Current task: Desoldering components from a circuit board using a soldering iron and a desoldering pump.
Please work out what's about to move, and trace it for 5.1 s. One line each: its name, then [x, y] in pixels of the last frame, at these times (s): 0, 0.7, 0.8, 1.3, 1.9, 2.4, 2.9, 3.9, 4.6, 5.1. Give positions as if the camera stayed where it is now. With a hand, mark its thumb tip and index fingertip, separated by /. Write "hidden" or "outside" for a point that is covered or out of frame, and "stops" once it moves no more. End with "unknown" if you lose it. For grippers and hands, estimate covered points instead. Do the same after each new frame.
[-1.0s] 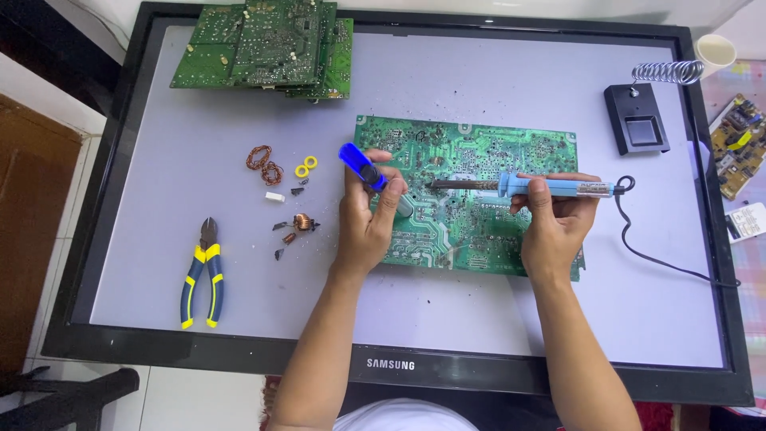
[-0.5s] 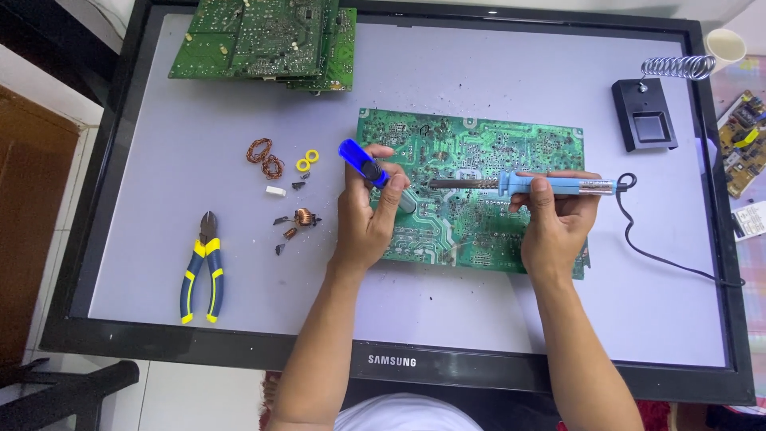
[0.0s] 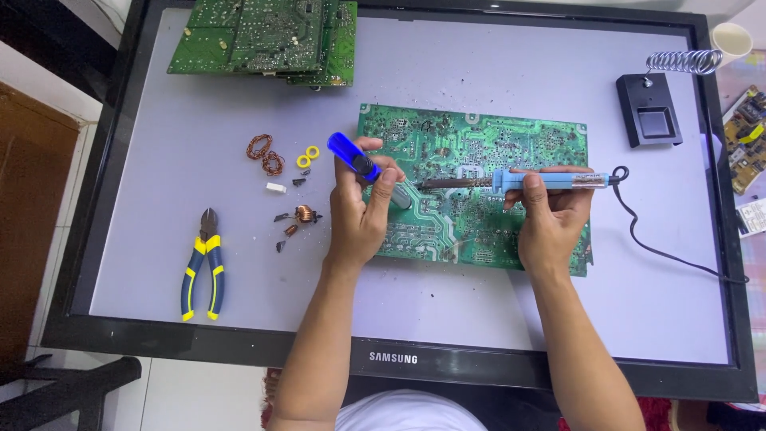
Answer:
blue and gray desoldering pump: [367, 169] [360, 173] [360, 173] [356, 172] [355, 170] [356, 171] [347, 168] [366, 160] [365, 160] [371, 190]
light blue soldering iron: [515, 181] [517, 176] [510, 176] [520, 178] [523, 179] [513, 179] [514, 179] [530, 183] [536, 174] [526, 177]
left hand: [389, 171]/[379, 146] [380, 174]/[372, 146] [381, 174]/[373, 146] [376, 172]/[367, 144] [376, 170]/[367, 143] [377, 171]/[367, 143] [363, 167]/[353, 140] [382, 158]/[368, 133] [387, 159]/[384, 145] [325, 194]/[390, 199]
right hand: [533, 172]/[548, 170] [537, 165]/[548, 164] [530, 164]/[541, 164] [539, 166]/[550, 165] [543, 167]/[555, 165] [531, 170]/[546, 168] [535, 169]/[548, 167] [550, 171]/[562, 170] [557, 167]/[569, 166] [546, 167]/[557, 166]

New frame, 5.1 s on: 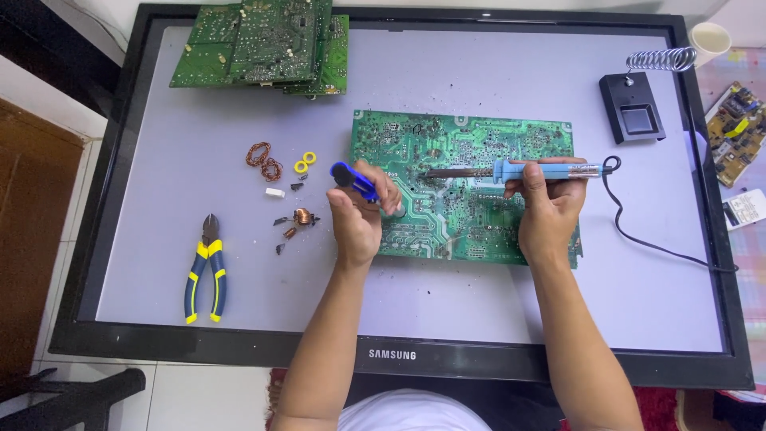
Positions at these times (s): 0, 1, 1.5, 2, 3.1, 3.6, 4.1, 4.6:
blue and gray desoldering pump: [365, 188] [371, 173] [367, 170] [370, 166] [350, 166] stops
left hand: [321, 192]/[383, 196] [364, 165]/[389, 162] [386, 170]/[376, 151] [389, 168]/[384, 153] [366, 165]/[359, 147] stops

